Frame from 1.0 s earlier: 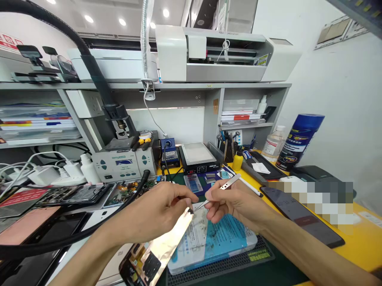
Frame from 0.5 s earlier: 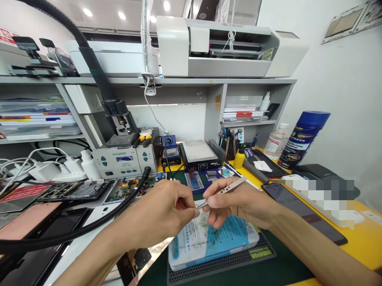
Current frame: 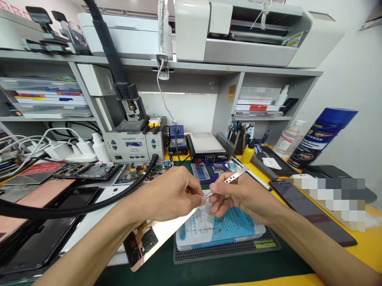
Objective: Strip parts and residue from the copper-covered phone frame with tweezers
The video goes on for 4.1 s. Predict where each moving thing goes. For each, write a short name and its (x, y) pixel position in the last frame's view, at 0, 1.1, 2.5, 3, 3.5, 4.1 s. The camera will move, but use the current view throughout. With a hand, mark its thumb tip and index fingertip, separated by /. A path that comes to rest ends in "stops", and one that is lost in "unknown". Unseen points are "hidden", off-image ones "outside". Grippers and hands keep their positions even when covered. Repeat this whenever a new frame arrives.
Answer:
copper-covered phone frame: (159, 233) (168, 202) (150, 185) (145, 183) (151, 184) (147, 182)
metal tweezers: (226, 182) (225, 175) (244, 178) (238, 174) (242, 178) (243, 179)
left hand: (205, 199)/(197, 216) (194, 188)/(219, 215) (207, 190)/(203, 187) (200, 186)/(202, 191) (206, 194)/(209, 200) (200, 189)/(205, 191)
right hand: (209, 186)/(216, 193) (218, 172)/(213, 185) (231, 169)/(221, 167) (224, 177)/(219, 180) (223, 176)/(223, 180) (228, 184)/(224, 183)

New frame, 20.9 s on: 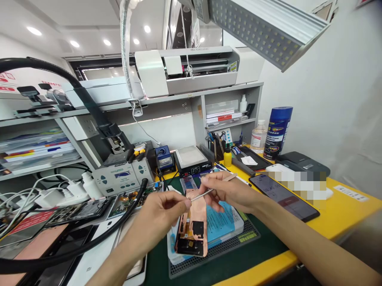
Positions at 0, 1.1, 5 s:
metal tweezers: (214, 188) (202, 208) hidden
left hand: (193, 199)/(190, 211) (186, 214)/(177, 231) (140, 259)/(143, 280)
right hand: (202, 178)/(202, 193) (199, 213)/(198, 220) (187, 208)/(195, 221)

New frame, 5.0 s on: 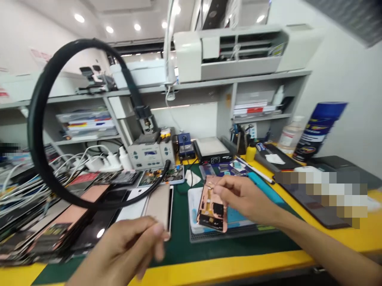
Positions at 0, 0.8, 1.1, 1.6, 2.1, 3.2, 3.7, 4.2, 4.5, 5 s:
copper-covered phone frame: (213, 206) (213, 206) (213, 206) (213, 206) (213, 206) (208, 198) (207, 201) (206, 204) (200, 211) (200, 204)
metal tweezers: hidden (223, 186) (226, 186) (225, 185) (226, 182) (250, 157) (243, 162) (233, 172) (231, 173) (233, 178)
left hand: (177, 217)/(175, 234) (219, 182)/(212, 190) (210, 178)/(208, 187) (207, 176)/(209, 182) (203, 179)/(201, 183) (211, 167)/(209, 169) unknown
right hand: (216, 187)/(222, 200) (227, 189)/(221, 186) (227, 190)/(223, 186) (228, 188)/(225, 183) (229, 185)/(227, 183) (242, 161)/(244, 166) (239, 161)/(241, 176) (231, 173)/(240, 188) (230, 175)/(232, 185) (225, 185)/(225, 189)

